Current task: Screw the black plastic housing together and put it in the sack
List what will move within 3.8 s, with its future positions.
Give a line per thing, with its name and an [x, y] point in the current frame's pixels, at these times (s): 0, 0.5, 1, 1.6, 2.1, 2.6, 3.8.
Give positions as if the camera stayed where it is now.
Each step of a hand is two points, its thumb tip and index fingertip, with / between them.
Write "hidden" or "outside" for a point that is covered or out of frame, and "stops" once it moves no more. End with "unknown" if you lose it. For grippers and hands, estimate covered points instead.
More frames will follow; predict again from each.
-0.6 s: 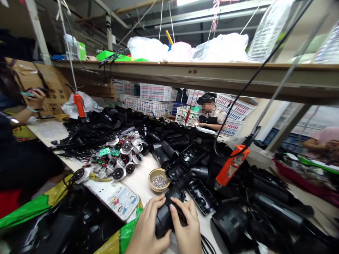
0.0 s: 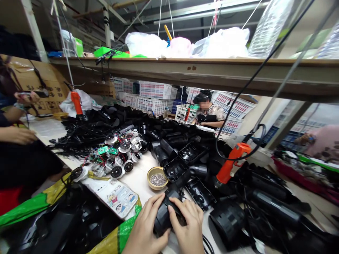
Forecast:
orange electric screwdriver: [232, 163] [232, 163] [232, 163] [235, 205] [220, 203] [220, 202] [190, 163]
left hand: [161, 228]/[165, 197] [162, 178]/[158, 178] [163, 173]/[161, 174] [157, 220]/[159, 223] [157, 230]/[154, 224] [161, 233]/[161, 221] [166, 225]/[168, 198]
right hand: [169, 208]/[168, 199] [171, 207]/[170, 200] [246, 171]/[245, 168] [212, 200]/[215, 197] [206, 200]/[203, 187] [200, 199]/[197, 191] [171, 164]/[173, 171]

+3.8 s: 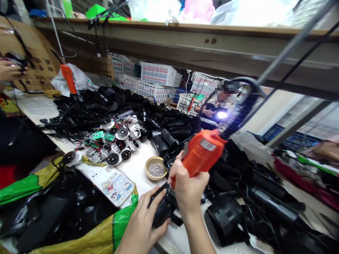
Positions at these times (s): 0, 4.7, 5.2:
black cylindrical housing with bracket and cord: [163, 206] [164, 188] [181, 220]
orange electric screwdriver: [197, 159] outside outside
left hand: [162, 215]/[167, 190] [155, 194]/[167, 182] [175, 223]/[173, 200]
right hand: [175, 158]/[176, 166] [273, 248]/[247, 226] outside/[263, 235]

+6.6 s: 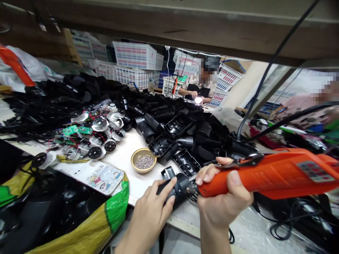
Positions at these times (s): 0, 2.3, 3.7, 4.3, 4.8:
black cylindrical housing with bracket and cord: [174, 190] [61, 206] hidden hidden hidden
orange electric screwdriver: [262, 176] [210, 124] stops
yellow and green woven sack: [56, 215] [56, 215] [52, 240] [81, 190] [81, 190]
left hand: [169, 195]/[175, 178] [55, 216]/[61, 198] outside [130, 217]/[144, 216] [217, 183]/[220, 165]
right hand: [230, 168]/[220, 161] [118, 217]/[122, 202] outside [179, 176]/[170, 171] [244, 187]/[239, 184]

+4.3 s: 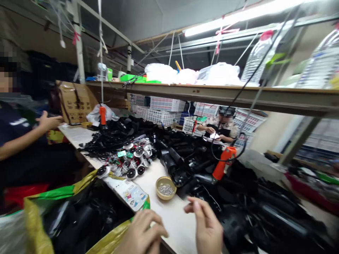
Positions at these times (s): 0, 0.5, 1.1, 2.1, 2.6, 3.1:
left hand: [153, 233]/[165, 236] [241, 233]/[244, 211] [231, 228]/[232, 200] [235, 230]/[235, 205] [245, 232]/[239, 204] [233, 228]/[236, 205]
right hand: [196, 201]/[188, 198] [274, 243]/[271, 242] outside unknown

